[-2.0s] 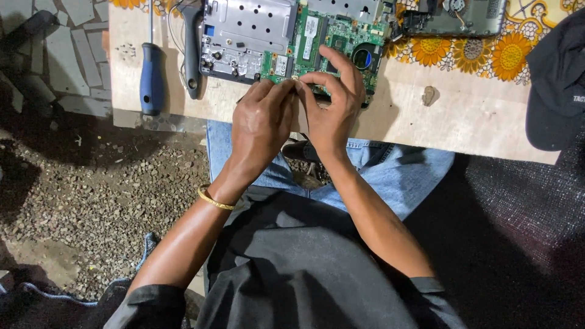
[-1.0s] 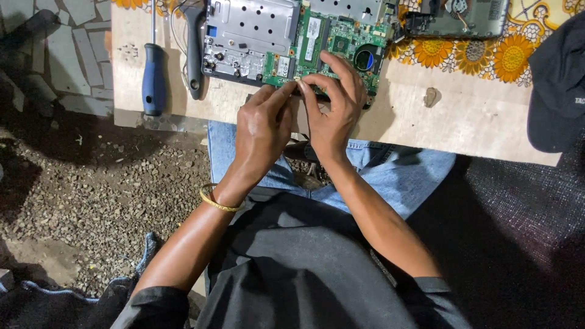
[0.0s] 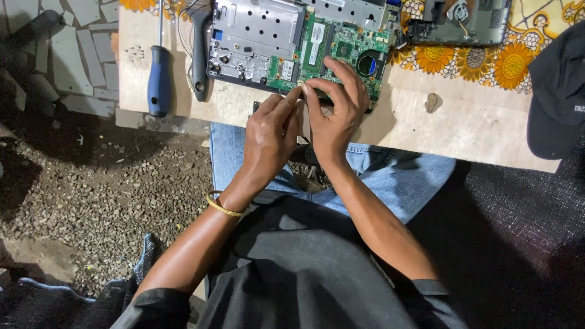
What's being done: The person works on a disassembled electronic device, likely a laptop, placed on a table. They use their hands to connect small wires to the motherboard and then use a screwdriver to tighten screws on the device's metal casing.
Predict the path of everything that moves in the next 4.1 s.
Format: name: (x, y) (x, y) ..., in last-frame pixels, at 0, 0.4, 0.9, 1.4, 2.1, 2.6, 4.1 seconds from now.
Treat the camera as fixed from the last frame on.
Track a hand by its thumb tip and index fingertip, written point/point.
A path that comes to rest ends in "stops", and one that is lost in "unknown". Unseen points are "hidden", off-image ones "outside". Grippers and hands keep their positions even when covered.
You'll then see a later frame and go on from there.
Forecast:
small black wired component: (256, 107) (256, 107) (257, 106) (257, 105) hidden hidden (226, 79)
left hand: (299, 109)/(298, 87) (299, 108)/(297, 85) (299, 106)/(298, 84) (295, 107)/(299, 81) (299, 77)/(297, 75) (288, 73)/(308, 76) (226, 90)/(224, 70)
right hand: (307, 86)/(308, 81) (308, 87)/(307, 82) (305, 86)/(307, 75) (308, 80)/(302, 74) (306, 80)/(307, 75) (308, 82)/(312, 77) (336, 198)/(337, 166)

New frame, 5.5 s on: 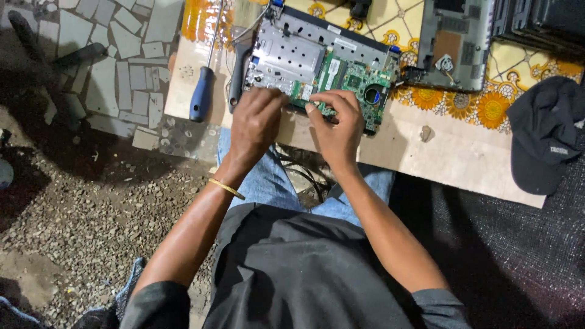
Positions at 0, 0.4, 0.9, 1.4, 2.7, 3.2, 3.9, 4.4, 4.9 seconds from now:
small black wired component: hidden (269, 90) (266, 110) (271, 95) (280, 93) (282, 97) (278, 95) (267, 83) (280, 91)
left hand: (279, 100)/(289, 101) (269, 97)/(274, 79) (276, 118)/(260, 106) (274, 102)/(271, 88) (277, 93)/(279, 84) (276, 88)/(270, 94) (271, 98)/(277, 79) (273, 85)/(261, 83) (279, 91)/(275, 80)
right hand: (311, 105)/(312, 99) (302, 101)/(304, 87) (304, 102)/(305, 100) (301, 104)/(304, 98) (307, 107)/(306, 102) (292, 98)/(304, 90) (294, 94)/(295, 89) (295, 106)/(299, 98) (300, 95)/(303, 97)

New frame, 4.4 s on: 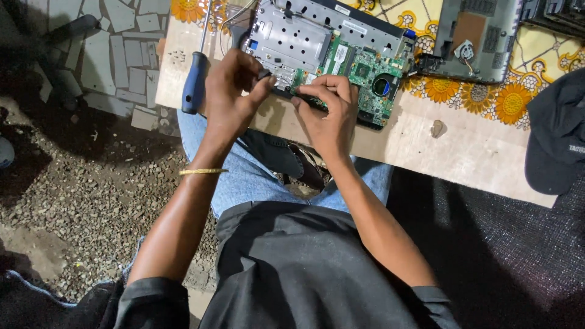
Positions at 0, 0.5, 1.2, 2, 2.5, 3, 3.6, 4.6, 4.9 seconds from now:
small black wired component: (265, 76) (280, 83) (281, 83) (285, 86) (280, 79) stops
left hand: (272, 77)/(258, 75) (279, 83)/(274, 70) (270, 83)/(279, 75) (281, 80)/(282, 81) (256, 72)/(262, 62) (279, 76)/(280, 75) (284, 79)/(284, 76) (279, 81)/(284, 61) (280, 83)/(283, 71)
right hand: (296, 100)/(300, 91) (302, 88)/(305, 90) (298, 89)/(304, 86) (298, 84)/(304, 85) (288, 81)/(301, 80) (296, 79)/(302, 79) (298, 84)/(301, 79) (292, 82)/(298, 79) (294, 80)/(299, 79)

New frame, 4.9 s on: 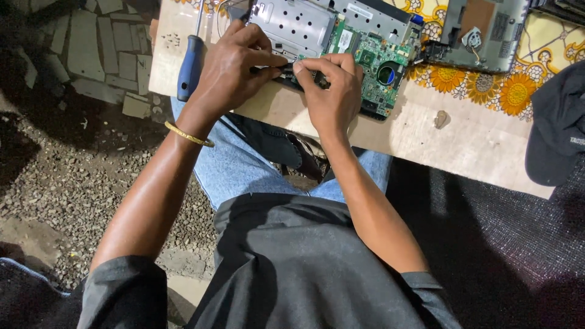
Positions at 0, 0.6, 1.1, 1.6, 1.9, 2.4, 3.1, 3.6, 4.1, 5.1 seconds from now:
left hand: (282, 70)/(285, 58) (283, 64)/(287, 63) (285, 63)/(285, 61) (285, 64)/(286, 62) (286, 70)/(285, 66) (261, 55)/(278, 49) (286, 66)/(284, 66) (281, 69)/(276, 64) (289, 63)/(283, 66) (286, 65)/(289, 63)
right hand: (297, 67)/(302, 66) (304, 66)/(308, 65) (304, 65)/(307, 66) (304, 65)/(308, 65) (302, 66)/(307, 66) (297, 68)/(305, 67) (298, 69)/(306, 66) (299, 65)/(306, 65) (301, 65)/(308, 65) (402, 128)/(397, 126)

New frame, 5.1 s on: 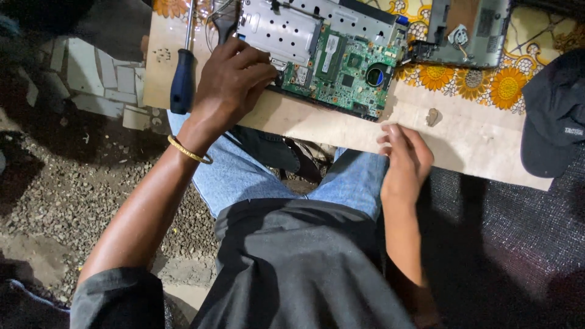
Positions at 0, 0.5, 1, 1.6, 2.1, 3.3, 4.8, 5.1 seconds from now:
left hand: (275, 73)/(277, 71) (269, 77)/(274, 76) (266, 76)/(273, 75) (269, 76)/(271, 77) (269, 75)/(275, 78) (270, 74)/(272, 75) (192, 61)/(164, 47) (184, 73)/(169, 71)
right hand: (393, 128)/(388, 127) (420, 161)/(414, 161) (432, 159)/(425, 161) (430, 159)/(424, 160) (431, 158)/(425, 160) (415, 139)/(419, 136) (339, 81)/(341, 73) (350, 71)/(349, 80)

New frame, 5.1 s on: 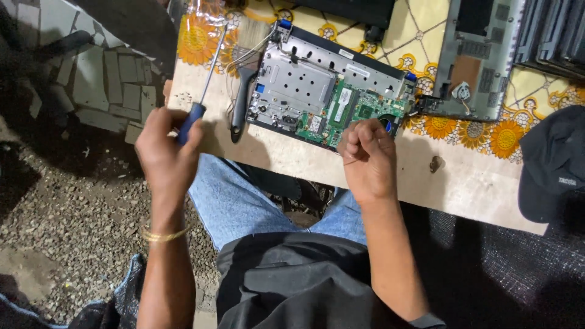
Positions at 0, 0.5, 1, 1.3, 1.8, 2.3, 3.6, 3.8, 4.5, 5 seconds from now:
blue-handled screwdriver: (197, 108) (278, 224) (284, 220) (286, 219) (287, 214) (280, 201) (211, 179) (220, 186) (232, 179) (228, 179)
left hand: (201, 120)/(187, 117) (267, 240)/(269, 229) (274, 238)/(274, 225) (278, 239)/(275, 222) (280, 234)/(277, 217) (273, 237)/(264, 213) (185, 218)/(172, 191) (198, 219)/(186, 194) (220, 203)/(208, 184) (215, 201)/(205, 184)
right hand: (361, 128)/(360, 135) (384, 138)/(373, 145) (381, 142)/(373, 146) (375, 140)/(370, 143) (378, 130)/(361, 133) (310, 160)/(304, 158) (287, 123)/(296, 117) stops

